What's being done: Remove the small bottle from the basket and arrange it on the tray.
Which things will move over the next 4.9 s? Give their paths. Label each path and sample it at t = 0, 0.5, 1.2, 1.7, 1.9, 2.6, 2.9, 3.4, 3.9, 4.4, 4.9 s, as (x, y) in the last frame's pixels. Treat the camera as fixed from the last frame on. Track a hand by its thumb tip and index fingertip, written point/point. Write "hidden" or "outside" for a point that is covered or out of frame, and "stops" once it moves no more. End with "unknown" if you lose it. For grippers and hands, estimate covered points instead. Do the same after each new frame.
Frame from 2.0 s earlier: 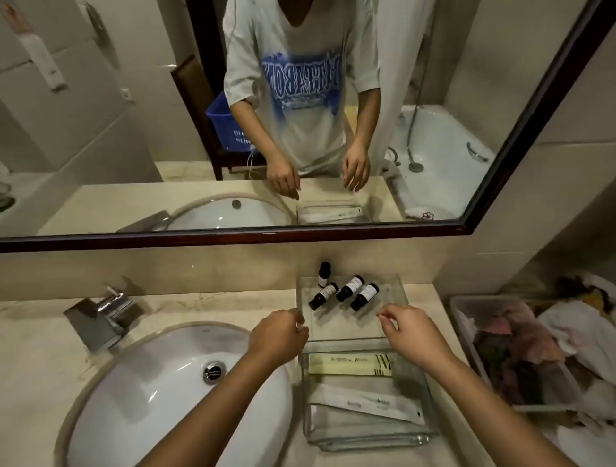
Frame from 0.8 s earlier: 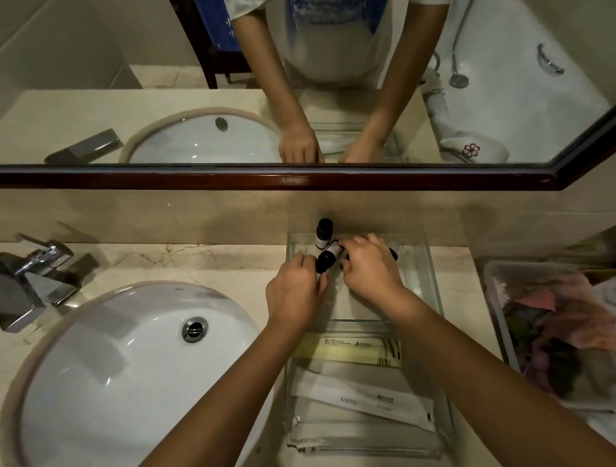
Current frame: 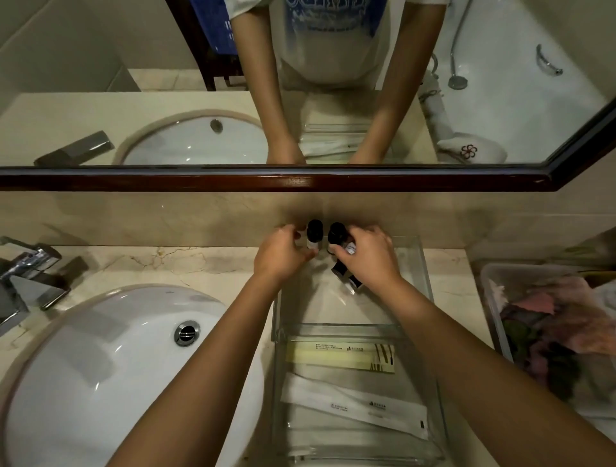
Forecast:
small black-capped bottle: (314, 235) (302, 242) (299, 240) (297, 234) (297, 235) (297, 236) stops
small black-capped bottle: (337, 237) (332, 236) (317, 238) (323, 234) (324, 233) (319, 235) stops
small black-capped bottle: (343, 264) (343, 264) (343, 264) (343, 264) (343, 264) (343, 264) (343, 264) (345, 258) (345, 240) (339, 237) (340, 236)
left hand: (319, 246)/(303, 222) (318, 245)/(306, 238) (303, 250)/(292, 240) (300, 245)/(289, 240) (301, 245)/(289, 239) (293, 250)/(283, 233) (290, 270)/(289, 268) (340, 266)/(335, 252) (324, 254)/(325, 237) (302, 262)/(285, 240) (319, 249)/(306, 231)
right hand: (331, 240)/(343, 234) (326, 240)/(337, 230) (312, 240)/(324, 236) (317, 237)/(330, 230) (318, 239)/(328, 230) (331, 240)/(338, 220) (375, 255)/(374, 238) (362, 254)/(349, 232) (338, 245)/(347, 244) stops

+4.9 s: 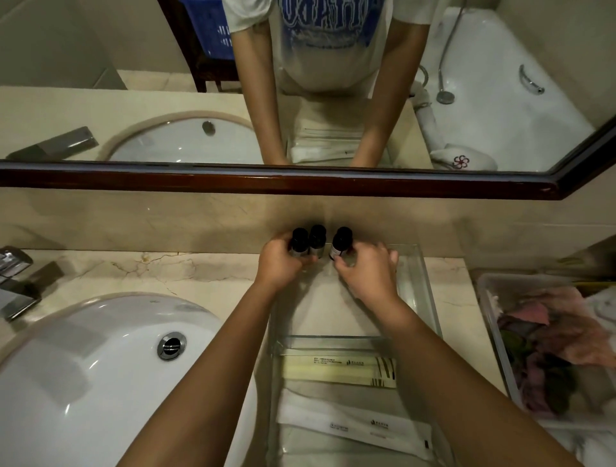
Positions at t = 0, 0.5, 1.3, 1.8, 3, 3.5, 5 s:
small black-capped bottle: hidden hidden hidden (382, 288) (377, 250) (384, 250) hidden
left hand: (318, 256)/(304, 237) (312, 254)/(299, 236) (308, 256)/(293, 239) (313, 299)/(311, 282) (350, 287)/(361, 259) (355, 280)/(361, 253) unknown
right hand: (337, 249)/(345, 250) (338, 250)/(348, 250) (339, 253)/(356, 244) (385, 284)/(382, 250) (354, 251)/(363, 237) (356, 251)/(364, 239) unknown

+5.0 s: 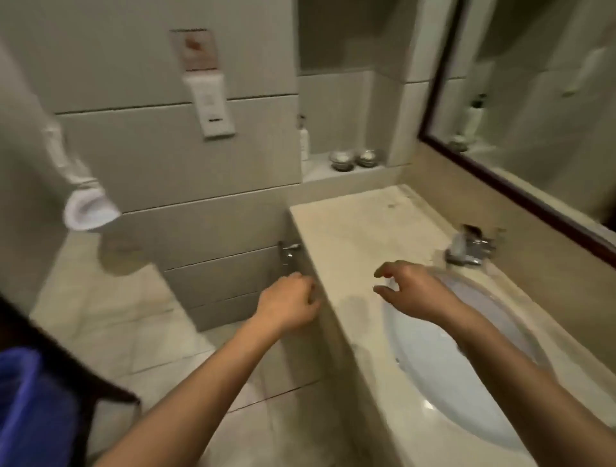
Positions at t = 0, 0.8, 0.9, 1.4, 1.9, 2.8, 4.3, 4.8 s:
left hand: (323, 295)/(317, 284) outside outside outside outside outside outside outside
right hand: (374, 282)/(373, 269) outside outside outside outside outside outside outside

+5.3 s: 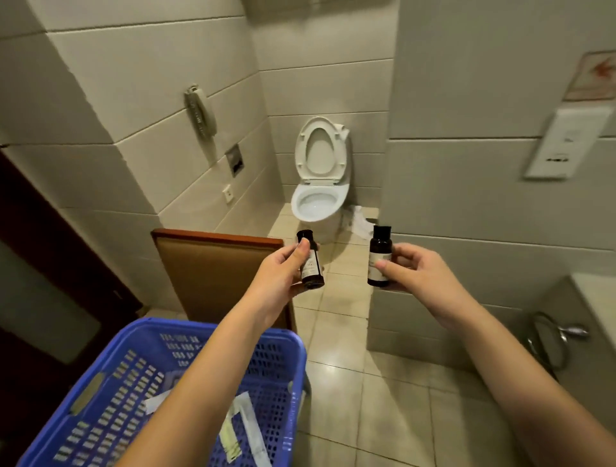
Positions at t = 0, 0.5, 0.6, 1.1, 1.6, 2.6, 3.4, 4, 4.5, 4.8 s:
small black-capped bottle: (309, 259) outside outside outside hidden hidden hidden hidden hidden hidden
small black-capped bottle: (380, 256) outside outside outside hidden hidden hidden hidden hidden hidden
left hand: (308, 239)/(322, 247) outside outside outside unknown
right hand: (374, 263)/(369, 250) outside outside outside unknown

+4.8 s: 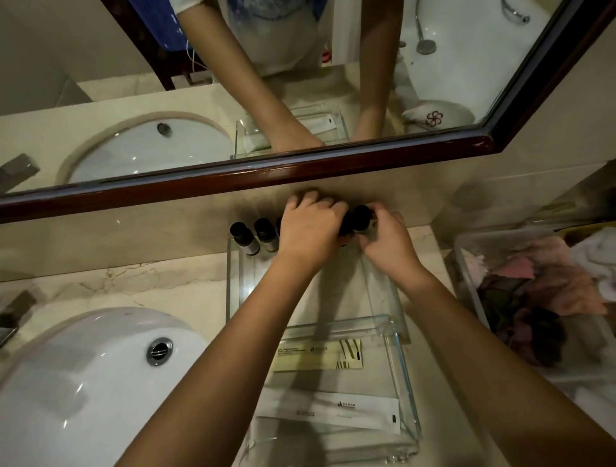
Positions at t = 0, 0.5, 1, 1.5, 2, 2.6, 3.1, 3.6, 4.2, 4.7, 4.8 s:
left hand: (348, 224)/(342, 203) (342, 217)/(334, 202) (321, 259)/(323, 247) (324, 285)/(323, 260) (341, 275)/(337, 236) (350, 275)/(352, 238) (357, 268)/(361, 231) (358, 267)/(362, 232) (339, 264)/(349, 244) (334, 278)/(343, 259) (323, 291)/(333, 270)
right hand: (357, 234)/(360, 206) (354, 235)/(367, 211) (372, 258)/(380, 241) (332, 221)/(330, 196) (330, 222)/(330, 203) (355, 236)/(367, 203) (355, 231)/(369, 213) (356, 232)/(370, 218) (357, 234)/(370, 226) (366, 239)/(380, 225) (360, 254)/(371, 241)

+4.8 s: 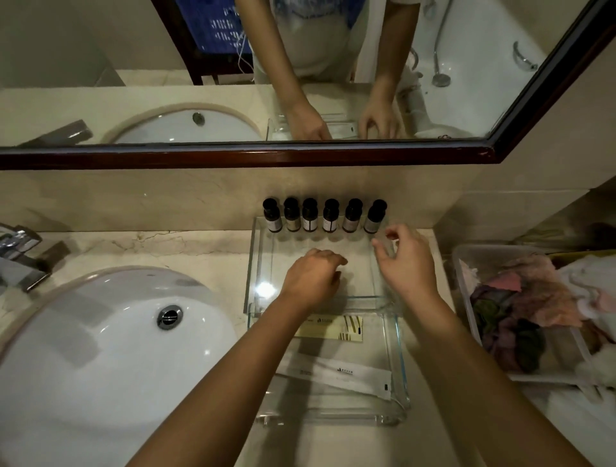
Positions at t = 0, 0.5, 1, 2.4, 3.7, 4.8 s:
left hand: (337, 267)/(346, 251) outside unknown
right hand: (374, 237)/(384, 228) (204, 418)/(211, 384) unknown

